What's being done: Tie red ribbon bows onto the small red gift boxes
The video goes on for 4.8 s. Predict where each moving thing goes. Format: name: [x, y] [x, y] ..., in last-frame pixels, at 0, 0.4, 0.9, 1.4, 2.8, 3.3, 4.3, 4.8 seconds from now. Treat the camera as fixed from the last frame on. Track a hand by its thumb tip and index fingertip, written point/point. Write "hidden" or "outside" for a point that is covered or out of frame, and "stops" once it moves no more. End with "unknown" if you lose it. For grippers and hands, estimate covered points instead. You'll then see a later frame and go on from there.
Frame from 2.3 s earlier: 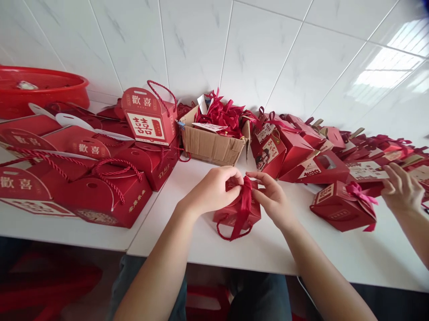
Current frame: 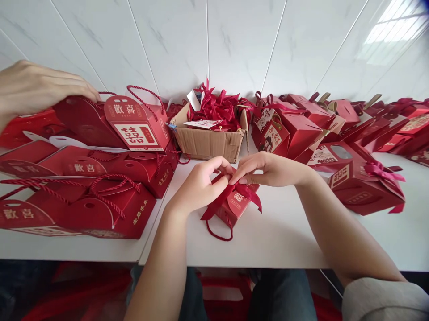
red ribbon bow: [231, 186] [227, 193] [228, 193] [227, 194] [228, 187] [234, 184] [233, 182] [231, 184]
left hand: [227, 177]/[233, 177] [226, 173]/[231, 170] [231, 173]/[227, 179] [224, 172]/[220, 179] [228, 180]/[232, 179] [239, 180]/[237, 182] [228, 178]/[219, 182] [232, 168]/[230, 173]
right hand: [243, 181]/[230, 187] [250, 183]/[228, 197] [250, 183]/[228, 197] [249, 185]/[227, 197] [248, 186]/[231, 190] [247, 181]/[243, 174] [243, 174]/[237, 169] [246, 180]/[233, 184]

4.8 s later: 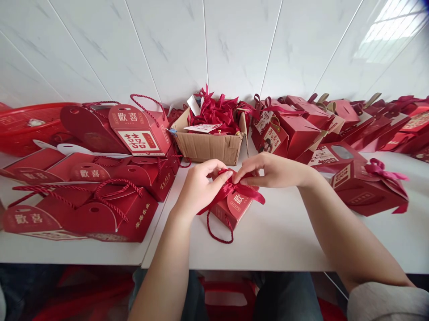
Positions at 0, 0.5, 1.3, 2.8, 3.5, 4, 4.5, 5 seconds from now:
red ribbon bow: [231, 186] [229, 185] [238, 194] [234, 190] [236, 183] [237, 184] [236, 184] [233, 185]
left hand: [232, 171]/[230, 176] [228, 172]/[228, 176] [229, 173]/[228, 175] [223, 170]/[219, 175] [239, 178]/[237, 180] [238, 183]/[236, 185] [238, 184]/[235, 186] [213, 160]/[212, 174]
right hand: [245, 182]/[233, 186] [250, 184]/[226, 189] [245, 186]/[237, 200] [249, 189]/[230, 192] [239, 169]/[230, 162] [236, 165]/[228, 157] [235, 162]/[228, 155] [250, 157]/[241, 151]

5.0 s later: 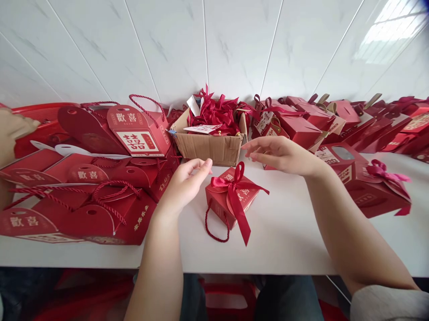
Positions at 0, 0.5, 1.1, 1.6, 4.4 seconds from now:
left hand: [213, 161]/[212, 175] [227, 181]/[220, 184] [232, 175]/[228, 182] [238, 181]/[234, 182] [241, 185]/[223, 191]
right hand: [251, 158]/[241, 152] [247, 169]/[232, 162] [248, 167]/[230, 167] [252, 171]/[231, 170] [254, 166]/[251, 171]

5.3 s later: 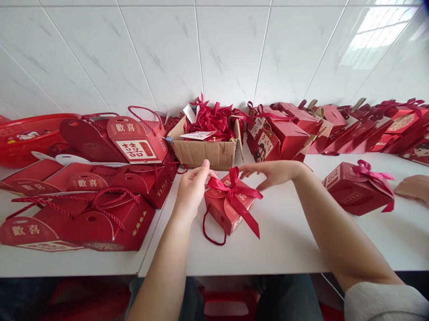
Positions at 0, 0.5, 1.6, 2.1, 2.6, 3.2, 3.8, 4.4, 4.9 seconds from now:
small red gift box with cord handle: [229, 204] [232, 206] [248, 173] [303, 157] [356, 140] [323, 158] [319, 160] stops
red ribbon bow: [233, 190] [234, 193] [247, 169] [313, 152] [384, 133] [326, 148] [322, 149] stops
small red gift box with cord handle: [137, 141] [137, 141] [137, 141] [137, 141] [137, 141] [137, 141] [137, 141] [138, 139] [131, 115]
left hand: [210, 160]/[213, 178] [204, 160]/[207, 172] [218, 193]/[213, 197] [221, 198]/[214, 198] [222, 200]/[214, 199] [222, 200]/[214, 198] [199, 172]/[195, 169] [158, 145]/[104, 130] [168, 153]/[54, 104]
right hand: [257, 191]/[235, 173] [248, 230]/[226, 186] [245, 195]/[263, 153] unknown

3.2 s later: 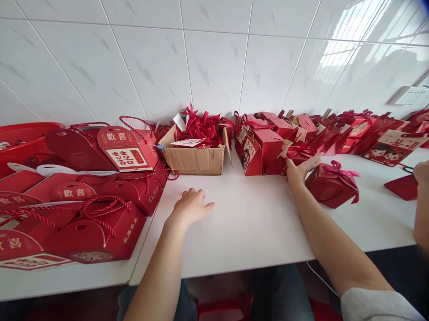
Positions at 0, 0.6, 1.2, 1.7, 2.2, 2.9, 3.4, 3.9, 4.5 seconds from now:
small red gift box with cord handle: [128, 149] [128, 149] [129, 148] [127, 126] [196, 193] [207, 200] [210, 198] stops
long red satin ribbon: hidden hidden hidden hidden hidden [205, 121] [289, 109] [262, 132] [234, 147]
left hand: [213, 203]/[205, 202] [190, 177]/[186, 174] [150, 153]/[95, 139] [161, 159]/[60, 119] [192, 206]/[172, 167] [200, 222]/[195, 180] [205, 218]/[190, 174] [220, 191]/[197, 155] [225, 190]/[236, 207]
right hand: [287, 159]/[317, 152] [256, 173]/[276, 149] [251, 174]/[263, 151] [251, 173]/[262, 152] [247, 169]/[247, 154] [198, 111]/[199, 125] [287, 107]/[313, 73] [224, 132]/[233, 153] [237, 114]/[234, 127]

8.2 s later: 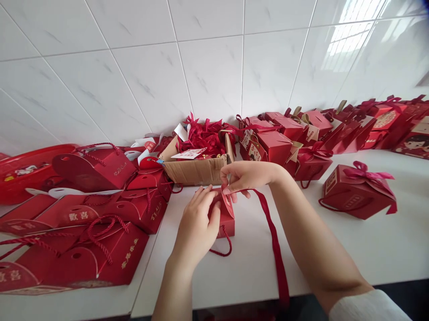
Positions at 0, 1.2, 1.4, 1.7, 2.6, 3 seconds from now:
small red gift box with cord handle: [221, 214] [217, 219] [215, 218] [212, 219] [206, 219] [210, 215]
long red satin ribbon: [275, 239] [269, 239] [268, 239] [267, 241] [233, 225] [226, 184]
left hand: [217, 204]/[222, 194] [218, 200]/[221, 202] [212, 199]/[217, 202] [207, 197]/[211, 201] [188, 191]/[191, 191] [197, 203]/[197, 189]
right hand: [223, 196]/[229, 188] [217, 204]/[227, 193] [223, 205]/[230, 193] [228, 208]/[231, 196] [204, 191]/[214, 196] [251, 124]/[249, 140]

